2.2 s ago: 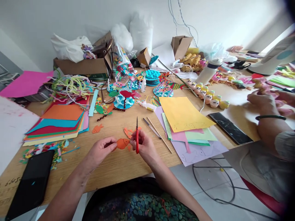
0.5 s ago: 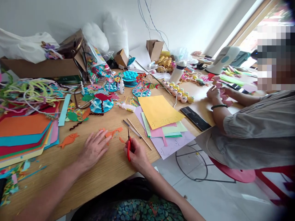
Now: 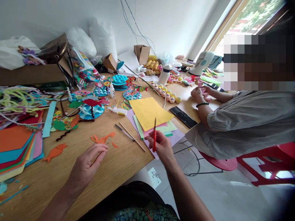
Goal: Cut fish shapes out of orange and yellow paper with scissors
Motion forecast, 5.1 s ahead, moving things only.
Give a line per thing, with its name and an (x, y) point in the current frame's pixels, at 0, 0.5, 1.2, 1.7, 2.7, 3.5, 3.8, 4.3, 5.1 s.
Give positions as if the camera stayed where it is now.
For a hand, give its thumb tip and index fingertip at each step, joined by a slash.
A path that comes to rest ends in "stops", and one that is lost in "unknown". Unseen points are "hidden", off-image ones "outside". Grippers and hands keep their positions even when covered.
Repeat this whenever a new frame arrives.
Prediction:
red-handled scissors: (154, 136) (179, 115) (177, 107) (174, 108) (201, 104) (221, 114) (181, 111) (133, 158) (93, 176)
large yellow paper sheet: (149, 112) (149, 112) (149, 112) (152, 113) (162, 120) (133, 140) (102, 131) outside outside
left hand: (104, 153)/(107, 154) (108, 157)/(107, 155) (109, 155)/(109, 154) (114, 152)/(114, 152) (143, 128)/(144, 129) (113, 149)/(117, 135) (91, 155)/(96, 140) (35, 149)/(14, 137) (14, 149)/outside
right hand: (145, 137)/(148, 137) (173, 118)/(175, 119) (176, 112)/(176, 110) (175, 111)/(176, 107) (184, 103)/(190, 104) (189, 116)/(196, 113) (164, 115)/(169, 112) (125, 156)/(126, 161) (84, 178)/(92, 183)

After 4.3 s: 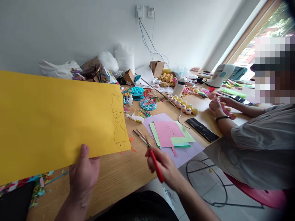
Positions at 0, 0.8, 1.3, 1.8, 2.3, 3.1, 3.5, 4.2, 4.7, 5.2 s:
red-handled scissors: (154, 160) (121, 169) (155, 121) (146, 125) (130, 134) (122, 157) (123, 156) (125, 155) stops
large yellow paper sheet: (62, 123) (45, 131) (88, 127) (88, 109) (71, 113) (57, 113) (63, 116) (72, 120) (74, 123) (77, 126)
left hand: (90, 139)/(80, 129) (79, 137)/(69, 126) (89, 141)/(84, 134) unknown
right hand: (147, 157)/(147, 162) (115, 169)/(120, 176) (147, 122)/(148, 124) (135, 128)/(136, 127) (122, 135)/(125, 138) (112, 156)/(117, 161) (113, 152)/(117, 160) (116, 149)/(118, 160) (117, 150)/(119, 160) (120, 149)/(120, 159)

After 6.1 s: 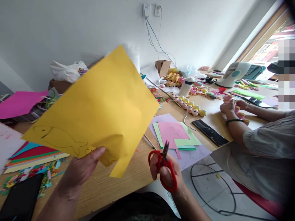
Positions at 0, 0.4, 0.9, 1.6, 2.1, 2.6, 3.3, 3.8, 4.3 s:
red-handled scissors: (164, 165) (149, 172) (142, 168) (139, 182) (143, 189) stops
large yellow paper sheet: (101, 114) (141, 145) (136, 149) (136, 145) (140, 145) (141, 147) stops
left hand: (104, 145)/(101, 128) (131, 158)/(133, 152) (127, 170)/(125, 167) (123, 154)/(124, 151) (129, 150)/(129, 148) (130, 154)/(130, 150) (129, 156)/(130, 153) (131, 157)/(131, 154) (130, 158)/(130, 157)
right hand: (159, 170)/(155, 171) (142, 166)/(143, 180) (136, 163)/(135, 175) (131, 176)/(133, 189) (137, 181)/(136, 195) (139, 179)/(134, 193) (138, 178)/(134, 193) (140, 177)/(130, 194) (139, 178)/(131, 195)

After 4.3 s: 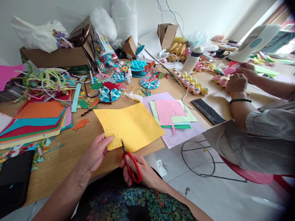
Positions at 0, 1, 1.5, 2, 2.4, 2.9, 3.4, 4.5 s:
red-handled scissors: (130, 162) (130, 159) (128, 160) (127, 158) (128, 159) (128, 155) (126, 157) (123, 154)
left hand: (118, 136)/(119, 135) (118, 138)/(122, 136) (115, 139)/(119, 135) (116, 139)/(120, 137) (117, 139)/(121, 136) (117, 140)/(121, 138) (116, 139)/(120, 136) (114, 142)/(118, 139)
right hand: (126, 154)/(120, 168) (129, 150)/(121, 166) (129, 150)/(117, 167) (125, 149)/(119, 165) (125, 151)/(120, 165) (126, 147)/(118, 161) (122, 150)/(120, 164) (118, 146)/(116, 161)

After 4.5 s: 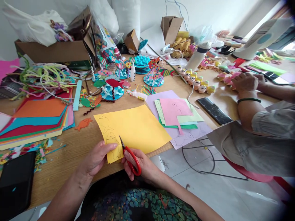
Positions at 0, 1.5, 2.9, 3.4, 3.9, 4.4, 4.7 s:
red-handled scissors: (130, 157) (128, 157) (126, 155) (125, 154) (124, 152) (122, 150) (121, 149)
large yellow paper sheet: (133, 130) (133, 133) (135, 138) (135, 140) (135, 140) (134, 139) (133, 139)
left hand: (120, 144)/(124, 140) (115, 137)/(118, 133) (116, 143)/(119, 141) (116, 139)/(117, 136) (115, 142)/(117, 139) (114, 142)/(115, 142) (111, 140)/(113, 137)
right hand: (125, 149)/(123, 164) (121, 150)/(123, 163) (119, 150)/(120, 163) (118, 149)/(125, 159) (117, 148)/(125, 158) (113, 145)/(121, 157) (113, 144)/(120, 155)

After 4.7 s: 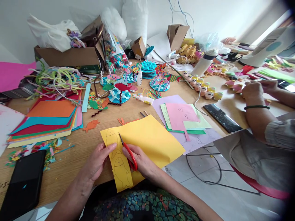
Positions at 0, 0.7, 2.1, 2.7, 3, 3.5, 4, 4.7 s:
red-handled scissors: (128, 152) (125, 152) (121, 147) (121, 147) (121, 147) (125, 147) (144, 152) (169, 152)
large yellow paper sheet: (142, 143) (140, 142) (143, 136) (145, 134) (145, 134) (145, 134) (145, 134) (139, 138)
yellow paper strip with fish outlines: hidden hidden (108, 159) (108, 155) (108, 157) (108, 147) (128, 147) (155, 151)
left hand: (120, 143)/(121, 140) (115, 140)/(116, 139) (111, 142)/(116, 146) (109, 143)/(114, 145) (111, 144)/(115, 149) (112, 141)/(114, 139) (133, 142)/(135, 137) (142, 109)/(141, 107)
right hand: (121, 147)/(127, 158) (118, 149)/(123, 159) (114, 142)/(117, 156) (115, 141)/(116, 155) (113, 140)/(116, 153) (113, 156)/(122, 150) (134, 161)/(140, 153) (162, 155)/(161, 155)

